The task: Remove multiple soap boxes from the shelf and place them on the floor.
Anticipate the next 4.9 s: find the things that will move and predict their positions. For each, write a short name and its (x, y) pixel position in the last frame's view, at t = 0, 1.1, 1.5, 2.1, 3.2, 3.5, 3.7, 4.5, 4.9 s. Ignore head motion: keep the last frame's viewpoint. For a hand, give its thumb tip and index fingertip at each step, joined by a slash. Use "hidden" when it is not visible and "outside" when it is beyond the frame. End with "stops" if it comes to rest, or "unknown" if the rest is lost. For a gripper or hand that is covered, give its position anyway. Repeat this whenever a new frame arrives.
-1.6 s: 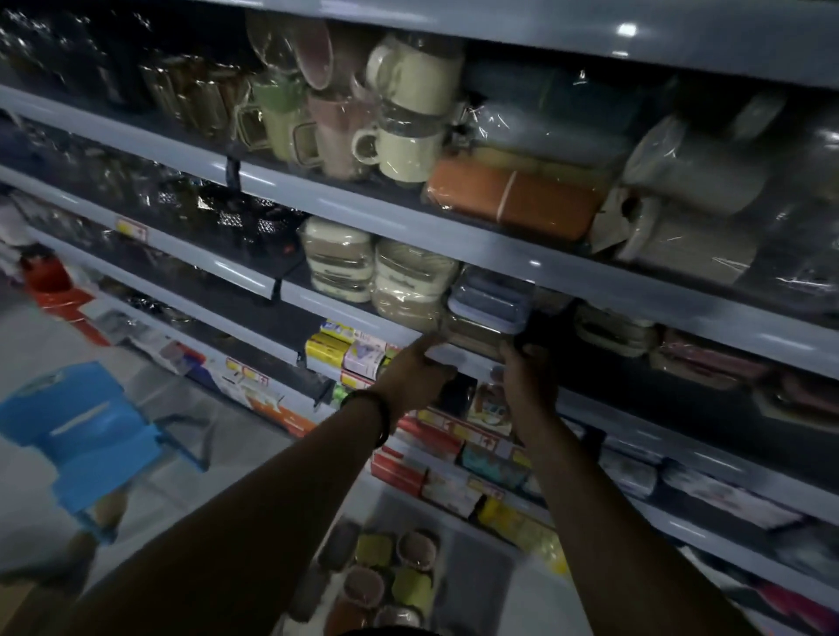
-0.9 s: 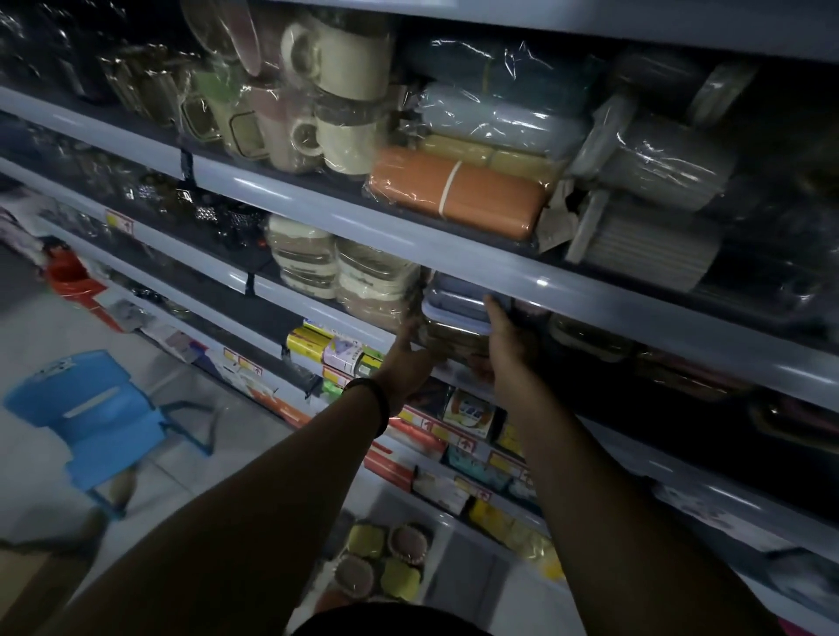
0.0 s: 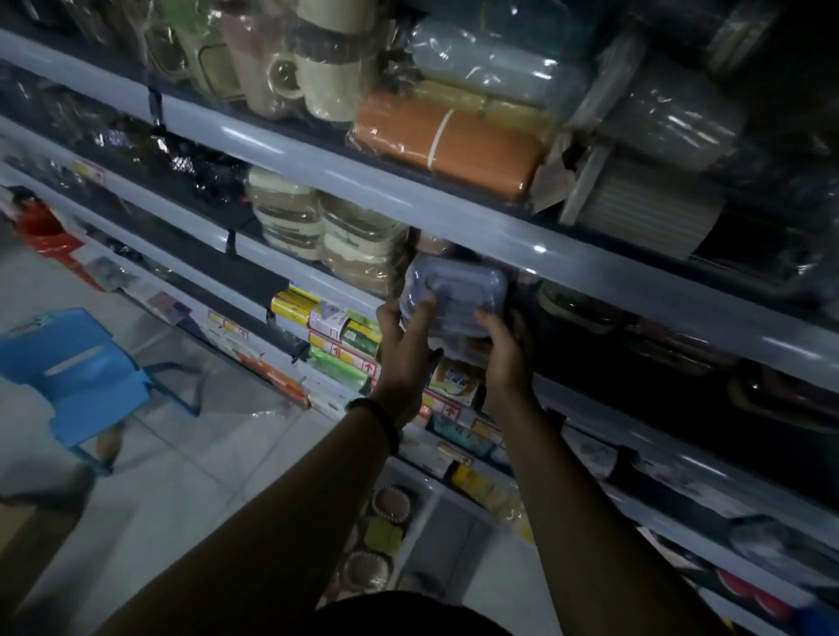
blue rectangular soap box: (454, 294) outside outside outside outside stops
brown rectangular soap box: (459, 344) outside outside outside outside stops
left hand: (431, 302)/(422, 306) outside outside outside (3, 587)/(19, 571) outside outside/(1, 455) (182, 305)/(202, 295) (228, 274)/(259, 254)
right hand: (471, 306)/(485, 302) (194, 632)/outside outside outside (15, 603)/(77, 571) outside/(21, 523) (4, 492)/(79, 467) (195, 292)/(208, 307) (267, 284)/(294, 290)

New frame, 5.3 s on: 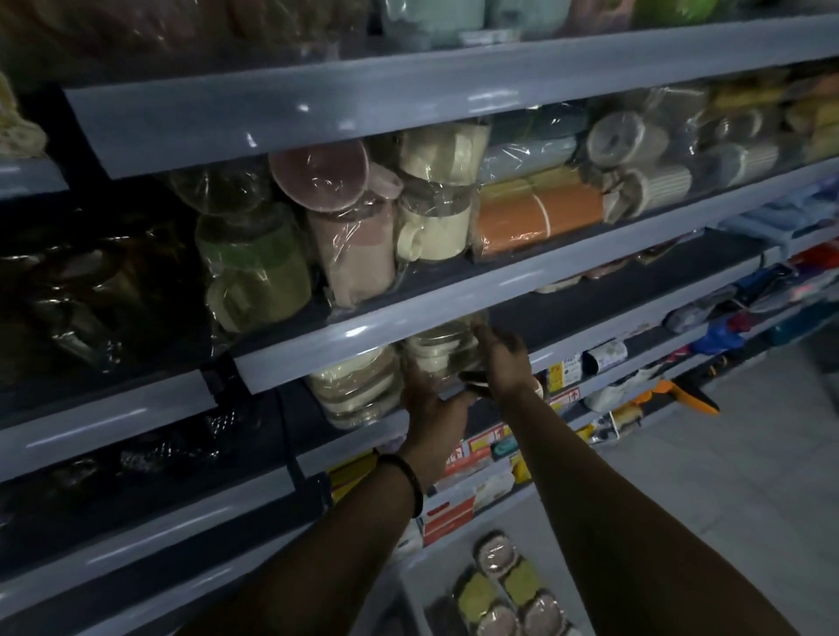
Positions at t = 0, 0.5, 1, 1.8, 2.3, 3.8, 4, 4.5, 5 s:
cream dotted soap box: (439, 337) (441, 341) (497, 344) (631, 582) outside outside outside stops
cream cartoon soap box: (444, 363) (441, 369) (478, 386) (536, 562) outside outside stops
left hand: (477, 389)/(425, 341) (463, 391)/(443, 360) (480, 377)/(475, 372) (582, 578)/(582, 575) outside outside outside outside (383, 559)/(366, 543)
right hand: (475, 327)/(488, 330) (474, 314)/(476, 328) (538, 348)/(534, 360) (707, 629)/(690, 626) outside outside outside outside (443, 553)/(448, 528)

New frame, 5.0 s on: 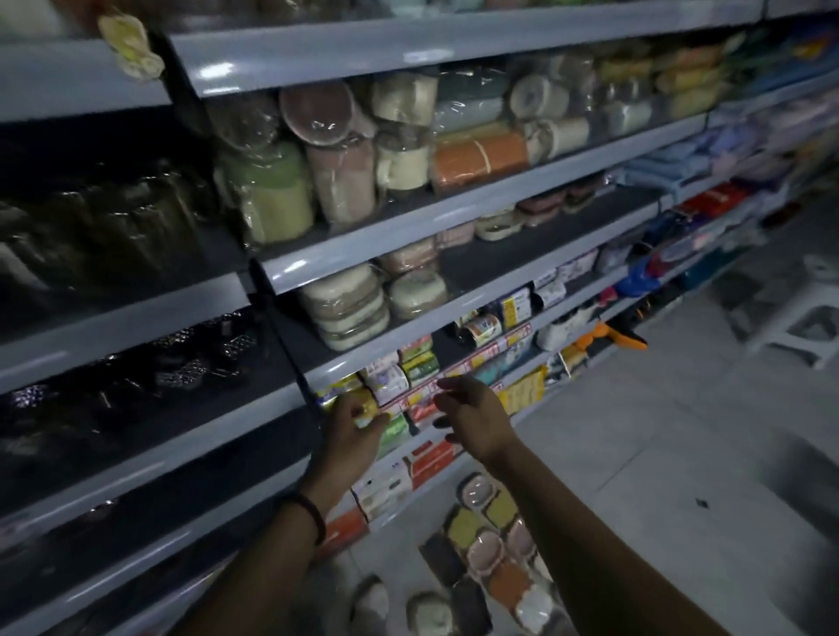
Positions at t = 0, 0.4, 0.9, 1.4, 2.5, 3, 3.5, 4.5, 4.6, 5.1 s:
cream cartoon soap box: (340, 290) (340, 290) (334, 300) (361, 292) outside outside outside stops
cream dotted soap box: (349, 316) (349, 316) (340, 322) (353, 327) outside outside outside outside stops
left hand: (392, 410)/(377, 403) (334, 328)/(297, 323) (351, 351)/(304, 297) (368, 348)/(336, 317) outside outside outside (556, 516)/(558, 518) (527, 500)/(535, 504) (371, 365)/(352, 363)
right hand: (437, 396)/(437, 386) (385, 313)/(386, 304) (348, 282)/(372, 268) (388, 277)/(406, 280) outside outside outside (616, 498)/(614, 481) (596, 461)/(593, 447) (427, 373)/(430, 368)

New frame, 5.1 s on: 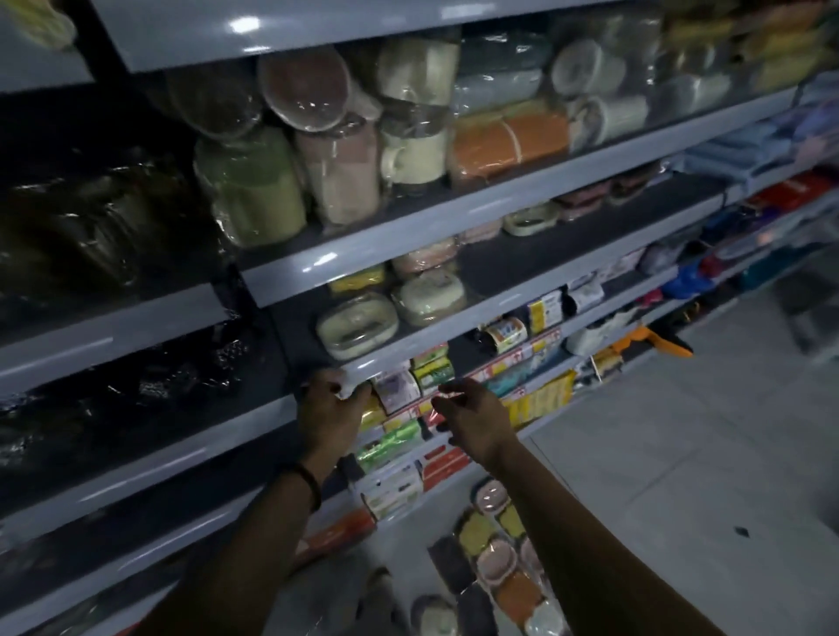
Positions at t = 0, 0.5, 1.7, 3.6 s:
cream dotted soap box: (357, 325) (355, 321) (344, 335) outside
cream cartoon soap box: (430, 295) (430, 295) (412, 301) outside
left hand: (372, 383)/(351, 379) (354, 325)/(333, 353) (334, 352)/(331, 344) outside
right hand: (432, 399)/(438, 390) (389, 329)/(378, 335) (399, 295)/(445, 301) outside

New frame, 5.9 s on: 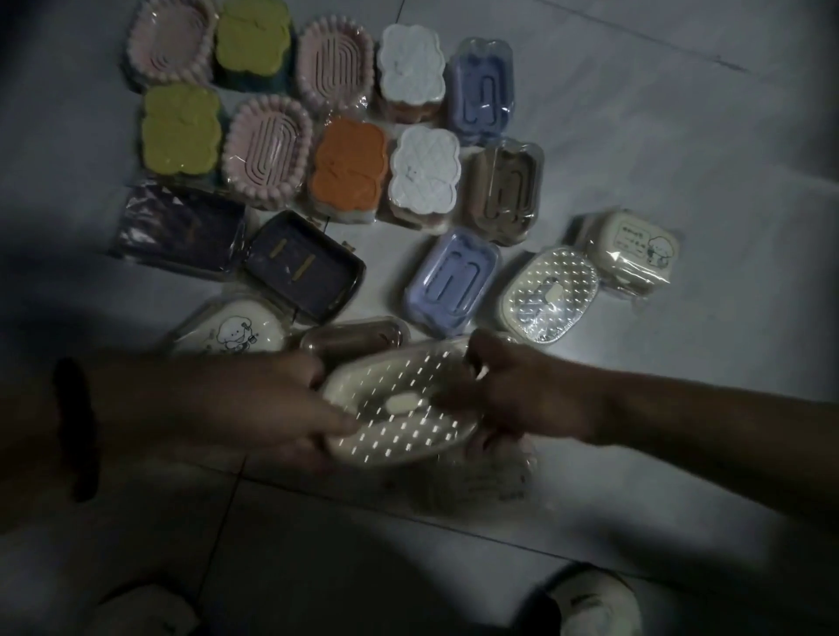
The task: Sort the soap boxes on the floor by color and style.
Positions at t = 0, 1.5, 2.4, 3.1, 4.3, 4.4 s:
cream cartoon soap box: (632, 252) (632, 252) (632, 252) (632, 252) (626, 253) (648, 268)
cream dotted soap box: (548, 294) (551, 294) (495, 368) stops
cream dotted soap box: (404, 404) (486, 415) (486, 415) (486, 415) hidden hidden
cream cartoon soap box: (478, 480) (478, 480) (478, 480) (549, 462) (620, 378) (620, 378)
left hand: (372, 419)/(369, 408) (418, 411)/(409, 380) (427, 456)/(406, 438) (541, 563)/(533, 513) (539, 412)/(571, 349) (540, 412)/(572, 349)
right hand: (441, 387)/(463, 398) (598, 333)/(551, 252) (584, 372)/(590, 362) (562, 510)/(557, 412) (605, 278)/(660, 223) (620, 280)/(684, 234)

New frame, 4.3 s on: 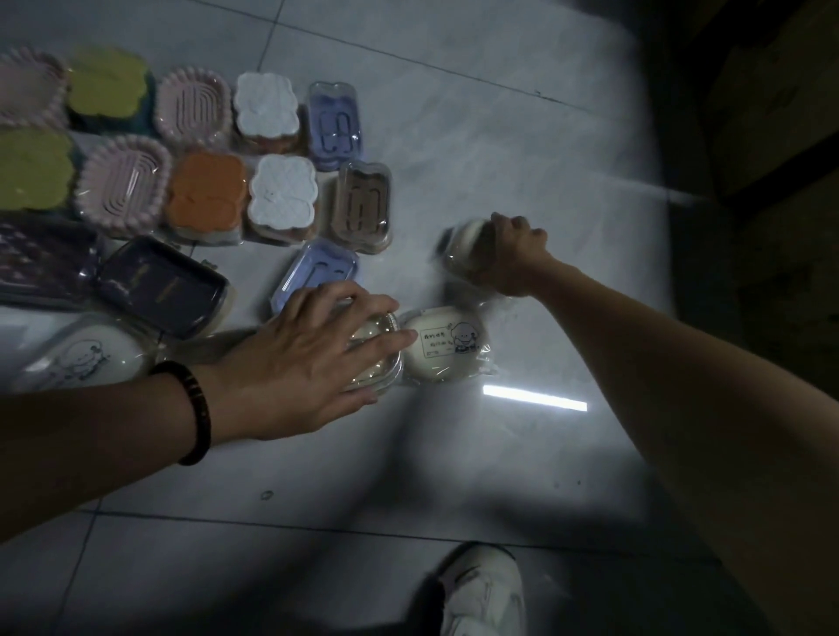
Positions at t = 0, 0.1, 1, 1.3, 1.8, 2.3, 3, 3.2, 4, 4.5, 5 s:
cream cartoon soap box: (81, 359) (81, 359) (81, 359) (81, 359) (75, 375) (85, 370) (325, 207) (421, 236) (476, 322) stops
cream cartoon soap box: (475, 249) (496, 260) (442, 336) (457, 337) (457, 337) (457, 337) (457, 337) (457, 337) hidden hidden hidden
left hand: (379, 386)/(402, 325) (380, 385)/(402, 325) (377, 393)/(409, 329) (328, 345)/(355, 293) (45, 444)/(50, 318) (99, 430)/(43, 362) (321, 284)/(290, 144) (415, 302)/(386, 174) (475, 371)/(443, 288) (477, 380)/(447, 287) (350, 243)/(316, 250)
right hand: (456, 271)/(498, 222) (469, 271)/(519, 229) (455, 393)/(437, 286) (427, 277)/(427, 244) (119, 346)/(132, 292) (90, 399)/(89, 344) (359, 180)/(379, 155) (454, 216)/(461, 203) (490, 308)/(495, 291) (496, 298)/(506, 275) (416, 182)/(414, 167)

